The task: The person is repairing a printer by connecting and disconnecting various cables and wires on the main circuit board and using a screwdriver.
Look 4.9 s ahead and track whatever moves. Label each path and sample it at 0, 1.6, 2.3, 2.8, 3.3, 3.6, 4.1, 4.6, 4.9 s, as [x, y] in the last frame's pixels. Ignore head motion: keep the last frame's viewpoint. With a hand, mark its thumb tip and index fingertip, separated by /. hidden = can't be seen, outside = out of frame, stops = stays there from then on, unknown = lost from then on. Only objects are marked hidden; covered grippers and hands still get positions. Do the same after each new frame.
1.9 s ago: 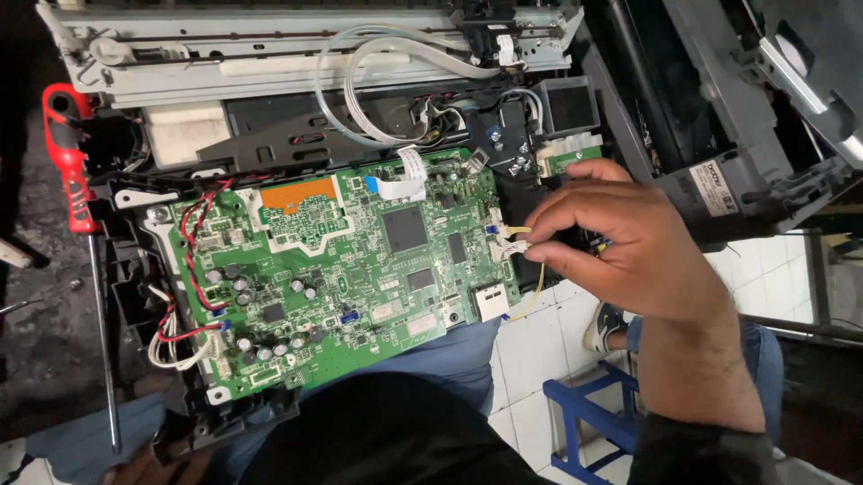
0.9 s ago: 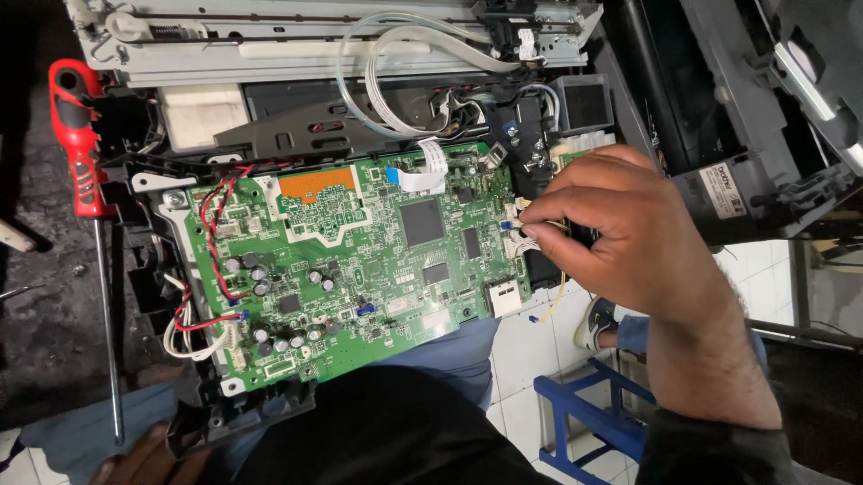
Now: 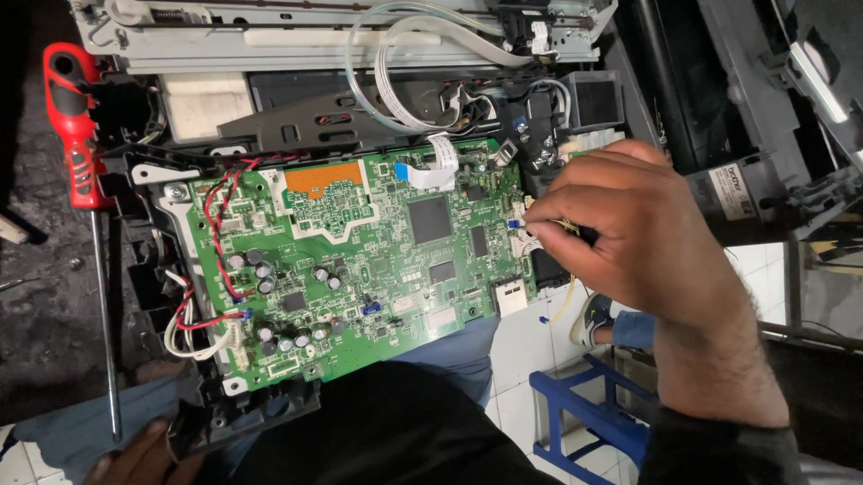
yellow wire with blue connector: [566, 298] [566, 298] [574, 281] [576, 254] [566, 241] [528, 228] stops
left hand: [186, 473]/[204, 445] [186, 466]/[208, 437] [197, 460]/[204, 435] [188, 462]/[202, 428] [198, 447]/[209, 427] [196, 457]/[207, 436] [188, 464]/[205, 437] [188, 462]/[206, 439] [186, 455]/[208, 435]
right hand: [526, 223]/[532, 227] [522, 212]/[524, 211] [593, 283]/[589, 285] [572, 251]/[585, 234] [567, 242]/[574, 234] [531, 224]/[538, 217] [521, 221]/[526, 211] [522, 221]/[526, 217] [522, 225]/[525, 220]

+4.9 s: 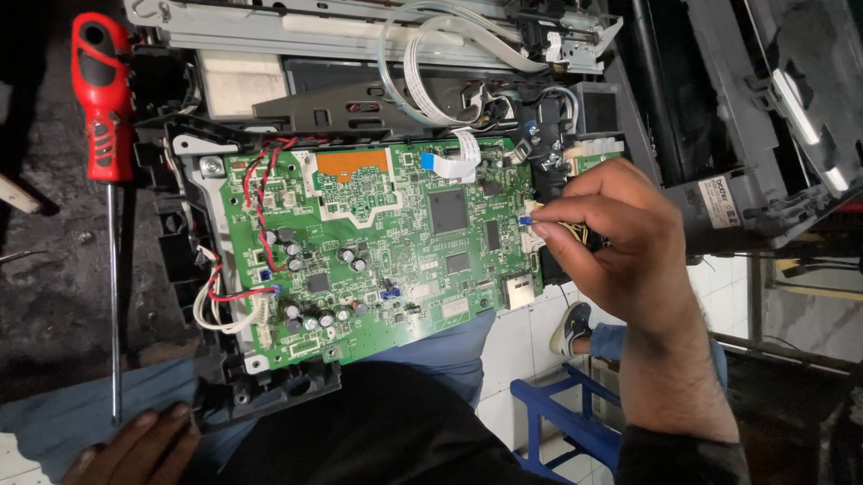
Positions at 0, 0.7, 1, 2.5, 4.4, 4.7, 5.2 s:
left hand: [171, 450]/[195, 429] [177, 462]/[198, 430] [190, 482]/[200, 426] outside/[166, 458] [198, 464]/[194, 435] unknown
right hand: [533, 220]/[539, 215] [532, 225]/[533, 215] [533, 223]/[536, 219] [562, 310]/[607, 287] [331, 385]/[336, 391] [327, 389]/[340, 392] [329, 387]/[348, 383]

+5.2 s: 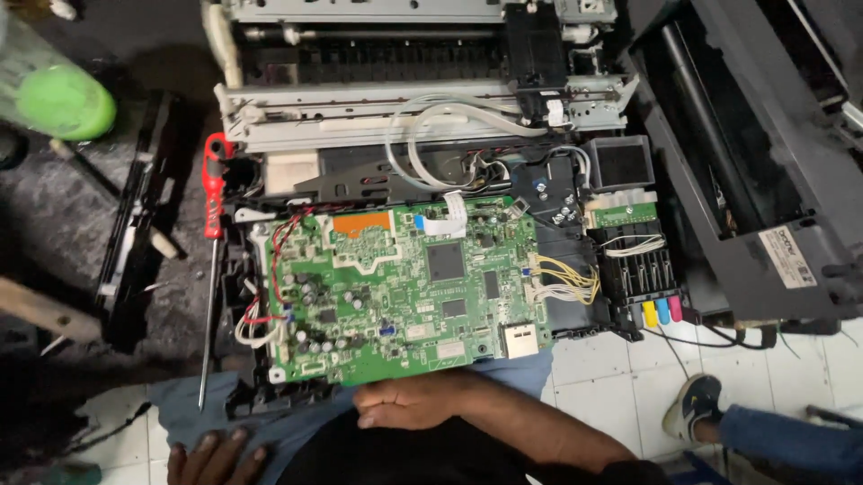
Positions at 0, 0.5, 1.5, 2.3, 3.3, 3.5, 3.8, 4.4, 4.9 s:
left hand: [263, 464]/[260, 445] outside/[260, 461] [279, 348]/[262, 330] [262, 342]/[270, 309] [275, 343]/[272, 301] [283, 347]/[271, 322] [280, 348]/[268, 318] [283, 344]/[267, 329] [285, 340]/[269, 324]
right hand: [362, 422]/[381, 421] [368, 405]/[389, 413] [368, 398]/[379, 394] [356, 391]/[340, 344] [355, 408]/[374, 399] [354, 407]/[354, 391] [354, 409]/[353, 394] [355, 408]/[356, 395] [355, 408]/[392, 406]

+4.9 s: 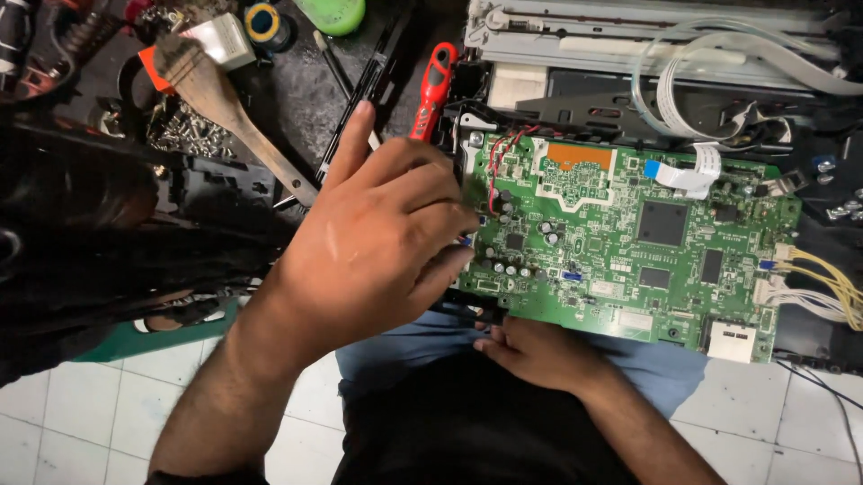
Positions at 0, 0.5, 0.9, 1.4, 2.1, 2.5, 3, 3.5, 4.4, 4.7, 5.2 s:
twisted red and black wires: [495, 164] [495, 164] [495, 164] [495, 164] [507, 183] [511, 183] [541, 182] [559, 182] [527, 171] [520, 168] [551, 165]
left hand: [474, 248]/[465, 229] [474, 233]/[462, 234] [443, 234]/[441, 255] [447, 295]/[443, 264] [379, 378]/[389, 345] [373, 371]/[386, 340] [374, 366]/[385, 337] [376, 367]/[385, 338] [369, 363]/[380, 337] stops
right hand: [477, 346]/[513, 359] [481, 382]/[476, 379] outside [577, 198]/[538, 183] [552, 174]/[485, 155] [519, 173]/[491, 171] [520, 171]/[518, 169] [553, 195]/[524, 171] [512, 176]/[510, 183] [508, 170]/[505, 176] [529, 167]/[532, 173]

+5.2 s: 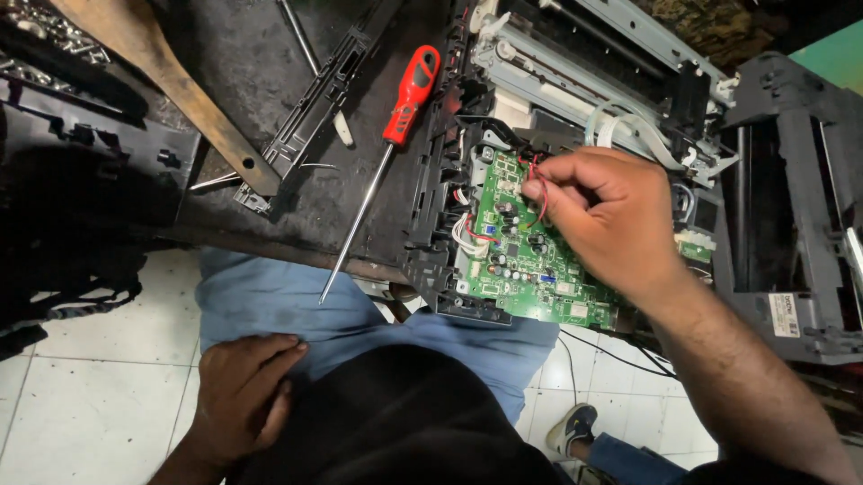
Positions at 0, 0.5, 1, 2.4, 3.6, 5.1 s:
twisted red and black wires: [541, 186] [541, 187] [537, 188] [545, 186] [538, 187] [500, 211]
right hand: [524, 184]/[529, 190] [529, 185]/[531, 189] [524, 186]/[532, 192] [526, 186]/[533, 188] [530, 188]/[531, 188] [513, 228]/[499, 224]

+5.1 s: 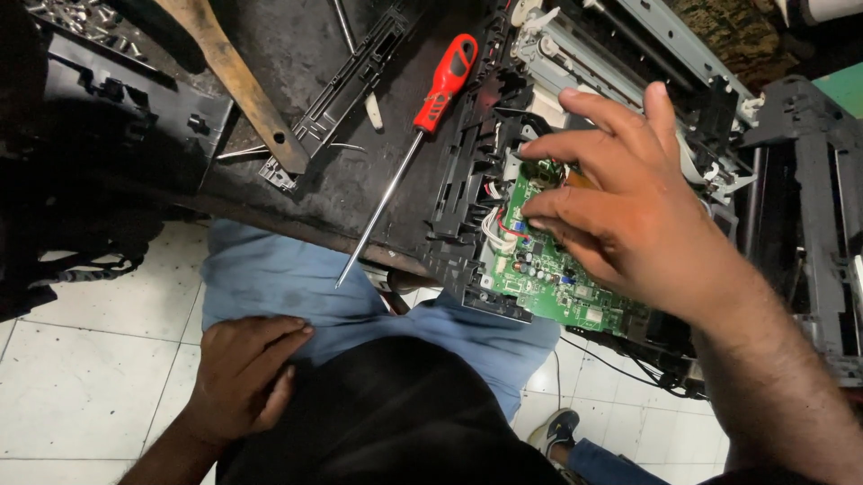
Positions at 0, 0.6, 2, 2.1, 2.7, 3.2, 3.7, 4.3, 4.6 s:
twisted red and black wires: [531, 209] [533, 205] [543, 176] stops
left hand: [290, 366]/[308, 334] [289, 366]/[309, 335] [344, 356]/[349, 329] [466, 341]/[487, 321] [556, 229]/[536, 239] [543, 215]/[529, 257] [559, 216]/[532, 234] [556, 204]/[525, 242] [547, 225]/[534, 226]
right hand: [543, 228]/[532, 222] [547, 237]/[536, 219] [596, 250]/[592, 186] [682, 324]/[727, 258] [643, 363]/[646, 371] [630, 346]/[637, 358] [623, 348]/[632, 353] stops

